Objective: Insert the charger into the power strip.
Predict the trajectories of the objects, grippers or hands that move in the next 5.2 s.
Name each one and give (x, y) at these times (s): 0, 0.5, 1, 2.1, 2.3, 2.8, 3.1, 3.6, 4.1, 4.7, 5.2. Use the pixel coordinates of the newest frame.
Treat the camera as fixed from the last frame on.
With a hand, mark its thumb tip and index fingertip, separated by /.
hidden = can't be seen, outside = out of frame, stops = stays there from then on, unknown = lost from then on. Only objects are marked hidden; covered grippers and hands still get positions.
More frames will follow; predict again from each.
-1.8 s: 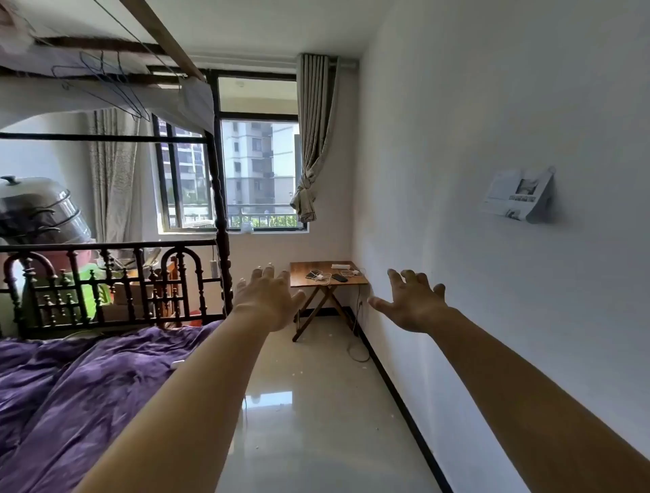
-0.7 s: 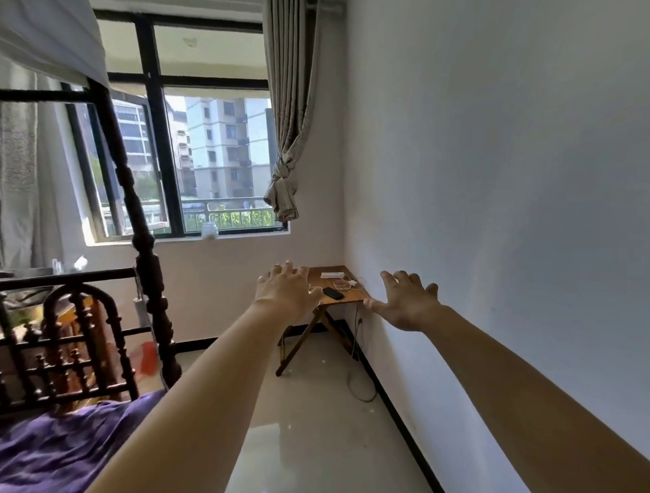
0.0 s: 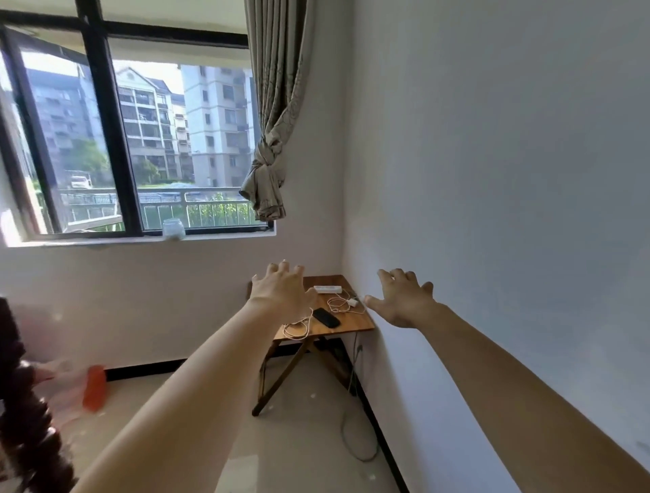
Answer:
white charger plug: (352, 302) (352, 302) (352, 302) (352, 302) (349, 302) (347, 300) (338, 286) (334, 285) stops
left hand: (314, 287)/(302, 263) (315, 247)/(309, 235) (326, 238)/(322, 232) (330, 287)/(327, 290) (329, 295)/(325, 295) (328, 300)/(324, 299) (330, 293)/(325, 287) stops
right hand: (363, 294)/(380, 269) (346, 252)/(357, 240) (346, 243)/(353, 235) (347, 289)/(350, 290) (348, 298)/(350, 296) (342, 296)/(347, 295) (337, 279)/(338, 283) (333, 280)/(337, 283) stops

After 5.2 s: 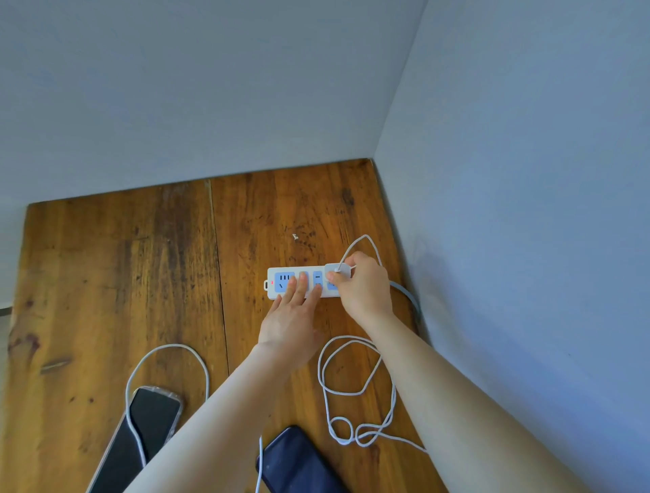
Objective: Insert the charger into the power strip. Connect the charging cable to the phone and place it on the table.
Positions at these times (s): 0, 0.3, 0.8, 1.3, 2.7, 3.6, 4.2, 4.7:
phone in black case: (300, 468) (300, 468) (300, 468) (300, 468) (306, 438) (341, 491) (342, 485) (346, 454)
white charging cable: (356, 388) (356, 388) (356, 388) (358, 388) (369, 440) outside outside outside
left hand: (323, 324)/(318, 276) (315, 323)/(317, 275) (336, 356)/(323, 310) (317, 414)/(303, 372) outside outside outside outside
right hand: (329, 269)/(345, 266) (329, 267)/(345, 262) (371, 301)/(379, 291) (400, 369)/(402, 365) outside outside outside outside

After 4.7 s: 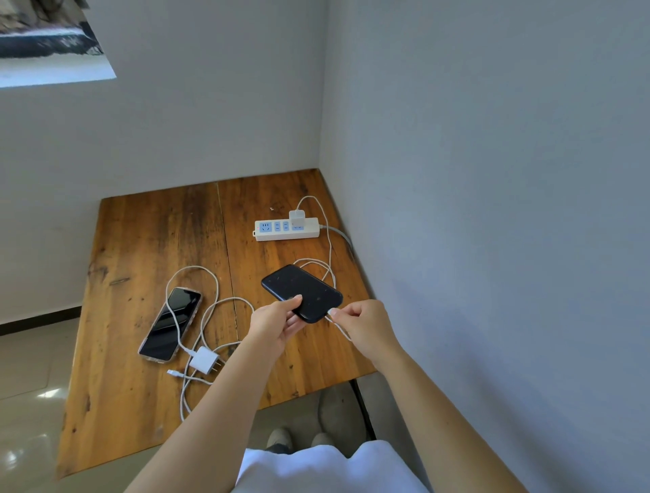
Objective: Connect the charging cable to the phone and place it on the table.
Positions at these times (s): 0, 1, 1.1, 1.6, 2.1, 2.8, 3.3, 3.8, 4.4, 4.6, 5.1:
phone in black case: (302, 293) (311, 289) (312, 288) (312, 289) (310, 289) (310, 290) (296, 284) (315, 300) (328, 314) stops
white charging cable: (317, 269) (330, 267) (330, 268) (331, 268) (330, 268) (330, 270) (326, 275) (329, 275) (304, 281) (302, 283) (305, 286)
left hand: (303, 301)/(297, 303) (299, 300)/(300, 294) (300, 299)/(299, 294) (299, 298)/(299, 295) (298, 299)/(297, 296) (296, 302)/(297, 296) (285, 293)/(282, 289) (307, 303)/(305, 303) (321, 317)/(310, 317) (301, 319)/(295, 315) (162, 381)/(137, 380)
right hand: (330, 306)/(333, 326) (330, 325)/(329, 326) (331, 325)/(329, 326) (331, 328)/(328, 327) (329, 329)/(326, 329) (327, 331)/(325, 330) (327, 344)/(333, 356) (369, 339)/(367, 344) (352, 352)/(349, 350) (332, 349)/(329, 344) (217, 361)/(219, 347)

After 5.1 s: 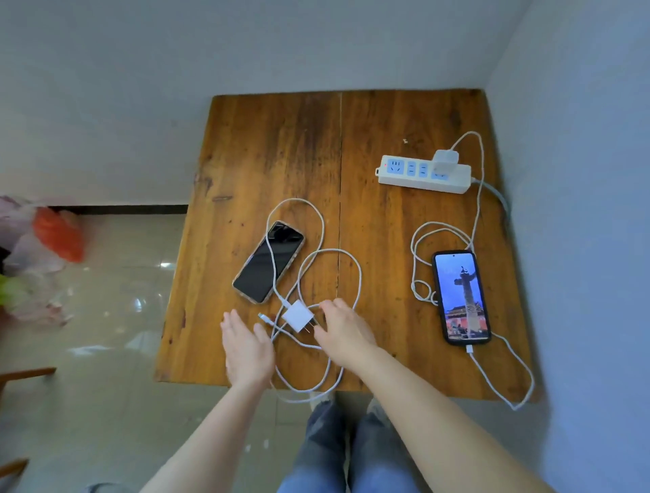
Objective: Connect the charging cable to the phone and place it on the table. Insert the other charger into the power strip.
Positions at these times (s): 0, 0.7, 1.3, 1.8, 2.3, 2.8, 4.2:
white charger plug: (298, 316) (303, 295) (409, 156) (404, 136) (402, 141) (400, 144) (396, 156)
left hand: (253, 321)/(229, 309) (266, 323)/(247, 312) (375, 207)/(378, 174) (381, 196)/(378, 159) (382, 196)/(383, 160) (384, 194)/(385, 159) (280, 256)/(279, 231)
right hand: (314, 320)/(317, 301) (292, 304)/(302, 280) (400, 157)/(407, 143) (395, 126)/(406, 136) (391, 136)/(408, 145) (396, 136)/(404, 144) (337, 270)/(345, 259)

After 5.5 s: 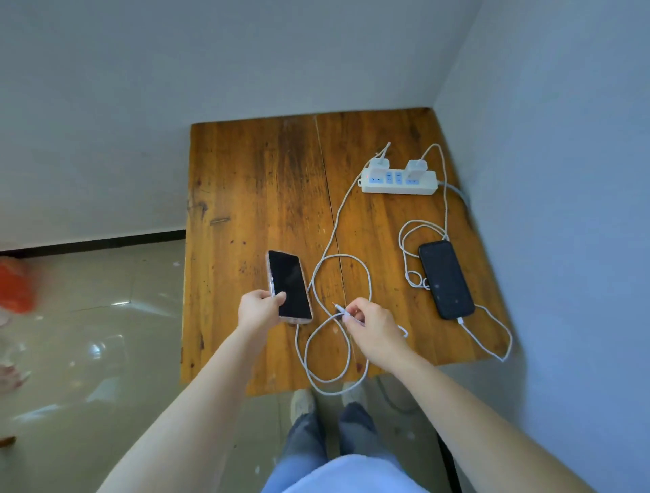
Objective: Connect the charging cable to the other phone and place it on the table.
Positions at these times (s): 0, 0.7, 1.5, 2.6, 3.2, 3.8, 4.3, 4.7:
phone in clear case: (289, 287) (306, 277) (309, 272) (314, 248) stops
left hand: (282, 293)/(277, 297) (312, 292)/(300, 295) (317, 282)/(304, 284) (309, 273)/(310, 265) stops
right hand: (342, 313)/(342, 315) (348, 305)/(345, 312) (345, 285)/(344, 293) (344, 294)/(340, 304) stops

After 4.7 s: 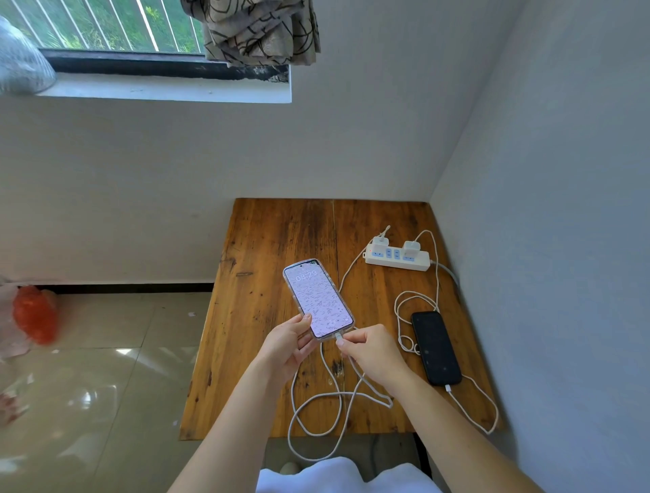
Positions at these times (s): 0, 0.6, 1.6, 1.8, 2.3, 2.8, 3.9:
phone in clear case: (318, 299) (320, 299) (320, 300) (320, 300) (318, 301) (308, 296) (293, 307)
white charging cable: (330, 395) (332, 395) (332, 394) (332, 394) (330, 392) (324, 382) (327, 378)
left hand: (313, 319)/(315, 313) (315, 318)/(317, 313) (315, 319)/(316, 313) (315, 320)/(316, 315) (313, 319)/(314, 315) (303, 310)/(304, 309) (285, 327)/(279, 318)
right hand: (335, 337)/(331, 345) (338, 339)/(333, 348) (339, 340)/(334, 350) (339, 341)/(335, 350) (336, 340)/(332, 348) (326, 335)/(324, 332) (315, 361)/(311, 348)

